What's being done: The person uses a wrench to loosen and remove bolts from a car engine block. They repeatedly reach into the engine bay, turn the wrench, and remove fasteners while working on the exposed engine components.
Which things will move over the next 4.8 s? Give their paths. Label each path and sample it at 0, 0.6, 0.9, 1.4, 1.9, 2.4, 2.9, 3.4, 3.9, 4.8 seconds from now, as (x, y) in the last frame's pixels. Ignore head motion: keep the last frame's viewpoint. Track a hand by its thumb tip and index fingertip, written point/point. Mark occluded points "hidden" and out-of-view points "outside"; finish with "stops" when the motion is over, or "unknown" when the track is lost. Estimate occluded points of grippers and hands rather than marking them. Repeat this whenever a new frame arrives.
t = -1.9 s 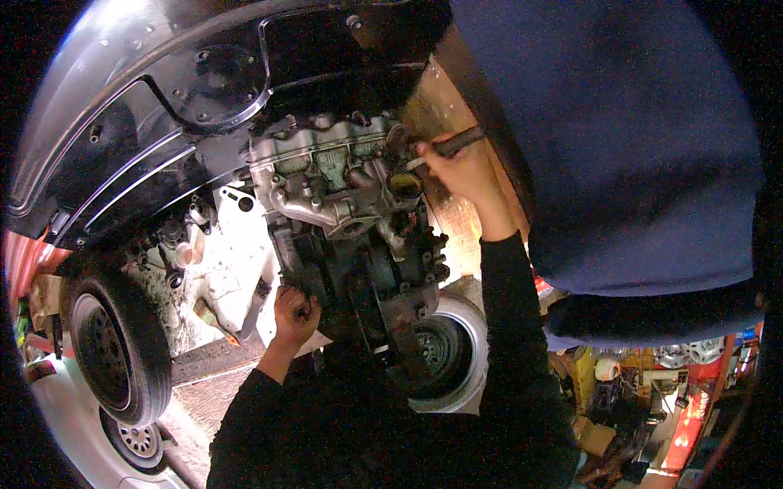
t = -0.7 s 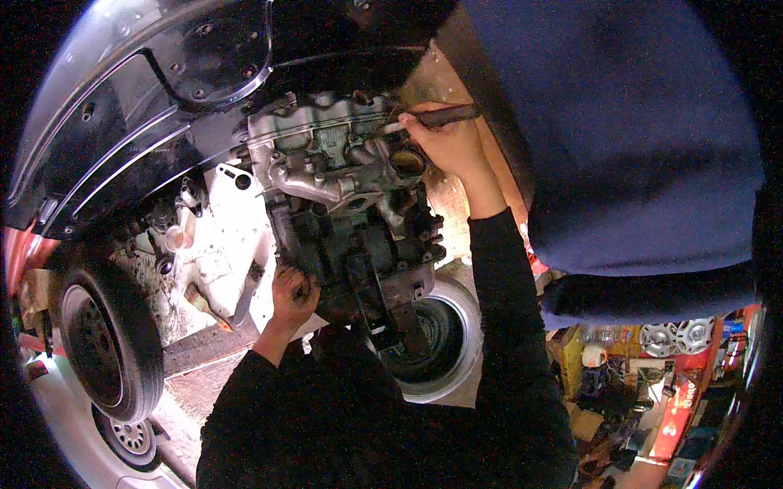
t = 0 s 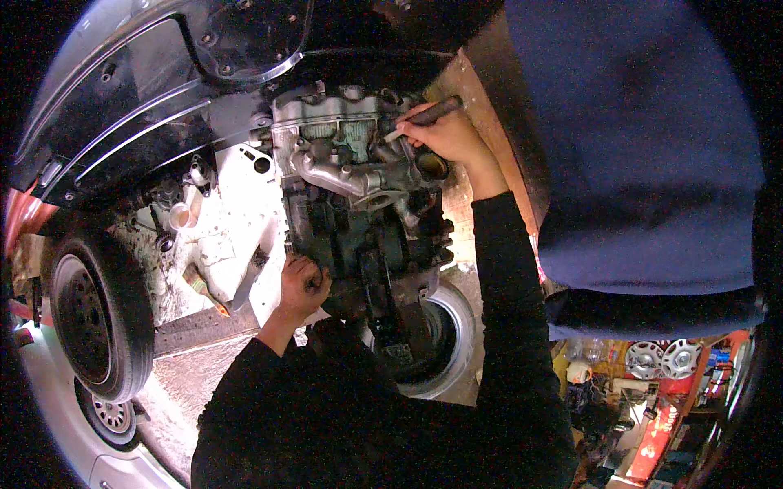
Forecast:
small dark-handled wire brush: (425, 117) (428, 115) (431, 119) (452, 249) (436, 248) (449, 252) (423, 245) (423, 238) (404, 272) (421, 235)
right hand: (399, 130)/(402, 127) (401, 124)/(404, 121) (407, 118)/(411, 114) (430, 250)/(429, 235) (427, 250)/(423, 237) (437, 251)/(433, 240) (413, 248)/(408, 233) (409, 242)/(405, 227) (393, 270)/(381, 258) (411, 232)/(405, 218)

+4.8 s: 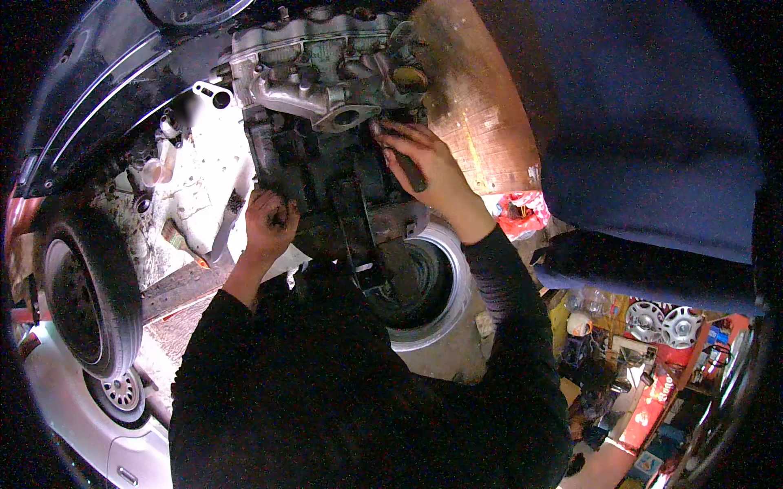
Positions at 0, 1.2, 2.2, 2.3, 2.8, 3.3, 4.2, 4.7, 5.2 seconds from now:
small dark-handled wire brush: (403, 160) (398, 160) (330, 173) (340, 152) (347, 155) (365, 155) (317, 158) (323, 154) (323, 160)
left hand: (292, 204)/(280, 218) (286, 203)/(276, 198) (286, 233)/(272, 205) (286, 228)/(273, 199) (291, 224)/(282, 191) (284, 218)/(273, 188) (288, 224)/(263, 197) stops
right hand: (390, 158)/(383, 142) (384, 161)/(378, 151) (318, 168)/(313, 164) (317, 159)/(314, 158) (339, 143)/(340, 138) (357, 163)/(357, 146) (313, 171)/(303, 147) (312, 163)/(306, 142) (315, 160)/(310, 141)

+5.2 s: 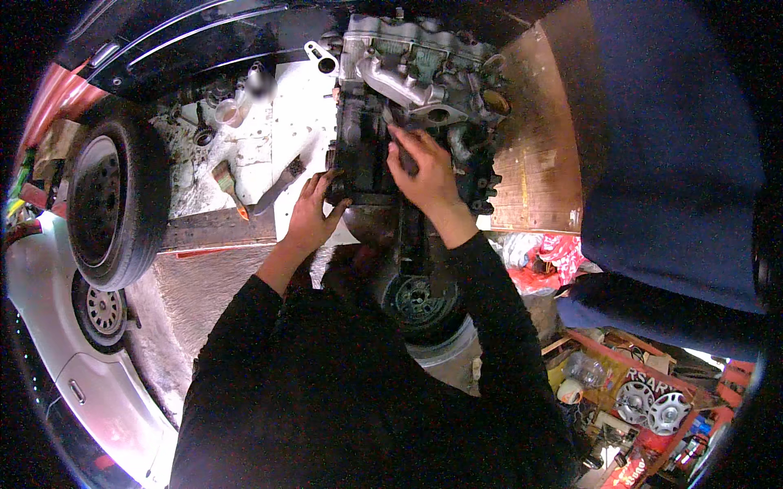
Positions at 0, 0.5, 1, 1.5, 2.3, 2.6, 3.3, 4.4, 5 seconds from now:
small dark-handled wire brush: (403, 148) (406, 133) (386, 147) (387, 146) (390, 147) (390, 160) (404, 142) (404, 149) (392, 154)
right hand: (396, 145)/(397, 128) (398, 133)/(404, 114) (380, 150)/(382, 126) (380, 151)/(390, 121) (379, 145)/(385, 124) (382, 159)/(389, 132) (392, 146)/(402, 120) (389, 153)/(397, 129) (387, 152)/(393, 128)

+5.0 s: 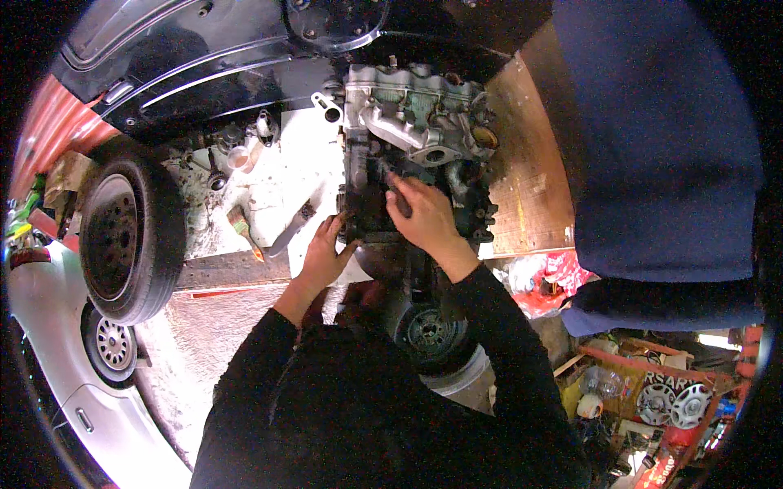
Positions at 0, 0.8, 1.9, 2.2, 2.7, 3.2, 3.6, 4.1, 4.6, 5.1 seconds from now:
small dark-handled wire brush: (396, 194) (390, 201) (407, 197) (400, 195) (398, 210) (399, 201) (399, 198) (408, 180) (393, 188) (402, 184)
right hand: (391, 193)/(395, 170) (387, 202)/(387, 185) (396, 206)/(395, 185) (392, 204)/(391, 184) (390, 209)/(388, 189) (394, 204)/(394, 184) (397, 198)/(402, 174) (395, 180)/(400, 160) (388, 185)/(391, 165) (394, 182)/(400, 163)

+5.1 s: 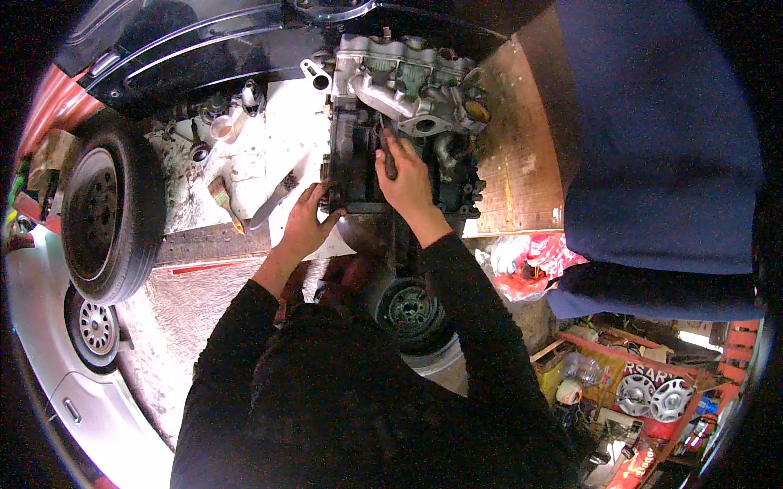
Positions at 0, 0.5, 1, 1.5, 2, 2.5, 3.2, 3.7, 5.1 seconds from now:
small dark-handled wire brush: (388, 155) (387, 180) (390, 192) (372, 157) (329, 161) (363, 153) (375, 165) (389, 159) (394, 199)
left hand: (341, 212)/(327, 182) (341, 213)/(322, 175) (315, 216)/(299, 192) (329, 223)/(320, 203) (339, 226)/(330, 207) (338, 230)/(330, 209) (295, 213)/(267, 186) (335, 202)/(324, 184) (334, 197)/(327, 185)
right hand: (380, 153)/(387, 134) (376, 181)/(377, 161) (377, 189)/(376, 185) (359, 156)/(367, 155) (324, 155)/(322, 160) (351, 150)/(349, 143) (372, 160)/(368, 151) (384, 155)/(381, 150) (384, 190)/(384, 179)

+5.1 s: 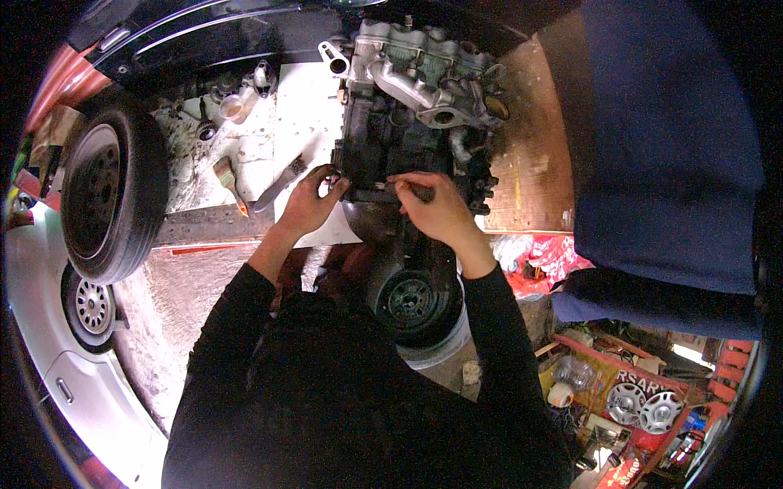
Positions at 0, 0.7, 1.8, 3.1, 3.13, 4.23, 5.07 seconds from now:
small dark-handled wire brush: (407, 189) (407, 179) (386, 221) (413, 236) (414, 234) (420, 205) (468, 204)
left hand: (344, 183)/(337, 170) (347, 181)/(336, 174) (345, 183)/(331, 177) (343, 188)/(325, 181) stops
right hand: (398, 179)/(398, 168) (411, 167)/(397, 174) (376, 225)/(375, 202) (403, 236)/(401, 218) (403, 235)/(402, 216) (418, 197)/(416, 184) (466, 197)/(460, 193)

